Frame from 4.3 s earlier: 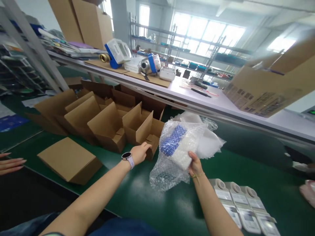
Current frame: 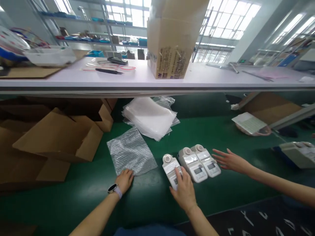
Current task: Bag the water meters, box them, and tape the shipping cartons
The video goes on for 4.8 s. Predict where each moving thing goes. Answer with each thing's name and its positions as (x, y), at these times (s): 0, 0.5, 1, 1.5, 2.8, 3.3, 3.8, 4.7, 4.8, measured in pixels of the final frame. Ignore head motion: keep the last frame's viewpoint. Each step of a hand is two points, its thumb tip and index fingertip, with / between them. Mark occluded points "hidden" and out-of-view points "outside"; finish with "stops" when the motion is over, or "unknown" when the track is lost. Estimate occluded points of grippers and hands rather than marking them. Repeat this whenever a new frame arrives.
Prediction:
blue and white water meter: (173, 172) (175, 186) (173, 194) (156, 209) (101, 193) (104, 188) (109, 189) outside outside
clear bubble wrap bag: (131, 153) (124, 157) (133, 170) (146, 163) (106, 198) (107, 201) (105, 204) (31, 212) (28, 211)
small brown cardboard box: (62, 138) (62, 138) (62, 138) (62, 138) (62, 138) (62, 138) (62, 138) (45, 172) (38, 186)
left hand: (133, 176)/(134, 175) (133, 174)/(131, 177) (149, 187)/(151, 185) (161, 171)/(157, 179) (111, 216)/(116, 228) (102, 204)/(104, 206) (84, 191)/(83, 173) (28, 195)/(30, 195) (14, 212)/(17, 211)
right hand: (174, 184)/(176, 167) (182, 206)/(175, 177) (182, 196)/(180, 181) (160, 218)/(164, 189) (115, 186)/(115, 185) (127, 182)/(135, 177) (125, 182)/(124, 184) (33, 184)/(51, 170) (25, 188)/(48, 166)

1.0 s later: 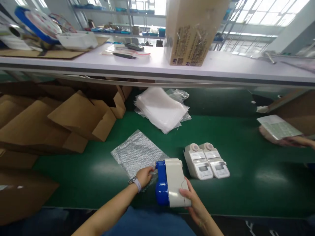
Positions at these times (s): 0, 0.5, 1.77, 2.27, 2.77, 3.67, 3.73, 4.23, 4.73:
blue and white water meter: (172, 183) (153, 192) (108, 168) (111, 165) (115, 166) (26, 156) (22, 155) outside (20, 179)
clear bubble wrap bag: (138, 155) (150, 149) (112, 172) (113, 176) (111, 178) (56, 167) (54, 165) (27, 176) (42, 177)
small brown cardboard box: (83, 118) (83, 118) (83, 118) (83, 118) (83, 118) (68, 142) (63, 151) (52, 155) (49, 161)
left hand: (151, 174)/(153, 172) (163, 160)/(159, 167) (114, 188)/(117, 199) (109, 178)/(110, 180) (95, 163)/(96, 149) (55, 156)/(57, 157) (46, 167)/(48, 167) (22, 192)/(23, 196) (26, 192)/(23, 196)
right hand: (181, 187)/(182, 174) (157, 201)/(164, 177) (121, 165)/(121, 165) (131, 164)/(139, 162) (129, 164)/(128, 166) (58, 146)/(72, 139) (53, 148)/(70, 136) (44, 175)/(37, 153) (53, 175)/(47, 160)

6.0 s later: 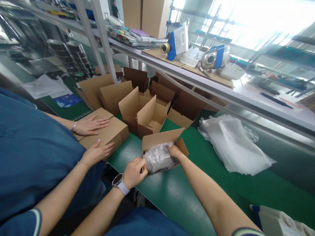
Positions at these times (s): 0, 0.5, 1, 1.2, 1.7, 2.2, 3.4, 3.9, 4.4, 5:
blue and white water meter: (159, 158) (152, 154) (198, 150) (208, 155) hidden hidden hidden hidden hidden hidden
blue and white water meter: (271, 222) (271, 222) (271, 222) (279, 230) (276, 231) outside (218, 221) (200, 182) (194, 176) (193, 170)
clear bubble wrap bag: (159, 158) (152, 154) (198, 150) (208, 155) hidden hidden hidden hidden hidden hidden
clear bubble wrap bag: hidden hidden hidden hidden (244, 149) (241, 174) (242, 211) (206, 181) (199, 185) (196, 175)
small brown cardboard box: (164, 152) (132, 153) (141, 142) (118, 167) stops
left hand: (144, 167)/(144, 170) (150, 175)/(157, 171) (199, 165)/(206, 156) (255, 179)/(262, 169) (250, 164)/(246, 162) (230, 180)/(227, 179) (223, 213)/(226, 209) (200, 201)/(199, 200) (191, 210)/(190, 214) (191, 195)/(188, 167)
right hand: (165, 148)/(167, 145) (149, 148)/(151, 143) (275, 220)/outside outside outside outside outside/(226, 226) (212, 193)/(201, 188) (215, 202)/(207, 201) (198, 171)/(197, 170)

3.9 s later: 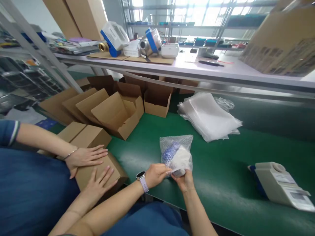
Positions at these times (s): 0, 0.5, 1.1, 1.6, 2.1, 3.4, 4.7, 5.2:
blue and white water meter: (177, 158) (173, 157) (173, 153) (178, 147) (146, 134) (150, 153) (131, 135) (131, 135)
blue and white water meter: (280, 186) (280, 186) (280, 186) (280, 186) (280, 186) (280, 186) (260, 187) (264, 184)
clear bubble wrap bag: (176, 154) (175, 164) (175, 159) (177, 152) (156, 142) (149, 154) (134, 135) (134, 135)
small brown cardboard box: (117, 116) (117, 116) (117, 116) (120, 118) (146, 155) (149, 146) (160, 138) (160, 138)
left hand: (171, 172)/(173, 172) (173, 184)/(172, 188) (172, 172)/(167, 149) (126, 131)/(128, 127) (139, 162)/(144, 164) (161, 165)/(165, 153) (233, 132)/(227, 126) (226, 139)/(219, 138)
right hand: (184, 163)/(177, 163) (191, 170)/(188, 173) (176, 150)/(179, 150) (182, 144)/(178, 146) (146, 139)/(143, 117) (153, 136)/(152, 138) (276, 201)/(275, 185) (277, 197)/(277, 179)

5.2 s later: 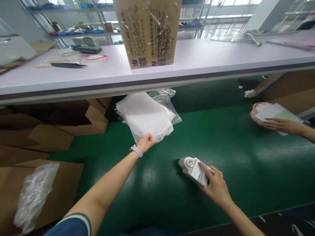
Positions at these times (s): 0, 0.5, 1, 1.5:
blue and white water meter: (196, 170) (185, 213) (183, 235) (175, 233)
clear bubble wrap bag: (145, 123) (153, 167) (150, 169) (186, 184)
left hand: (157, 141)/(151, 142) (169, 187)/(170, 187) (173, 176)/(169, 184) (168, 227)/(174, 219)
right hand: (203, 182)/(201, 164) (191, 229)/(203, 202) outside/(198, 222) outside/(184, 224)

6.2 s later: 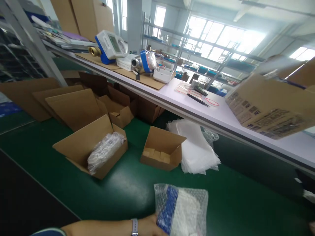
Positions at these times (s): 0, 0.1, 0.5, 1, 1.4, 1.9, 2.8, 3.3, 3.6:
blue and white water meter: hidden (181, 198) (154, 142) (152, 151) (155, 153) (146, 166) (149, 172) (152, 172) hidden
clear bubble wrap bag: hidden (182, 198) (159, 146) (152, 151) (155, 153) (146, 166) (149, 172) (152, 172) hidden
small brown cardboard box: (162, 149) (162, 149) (157, 147) (155, 146) (162, 151) (150, 164) (157, 169) (153, 170) (151, 182)

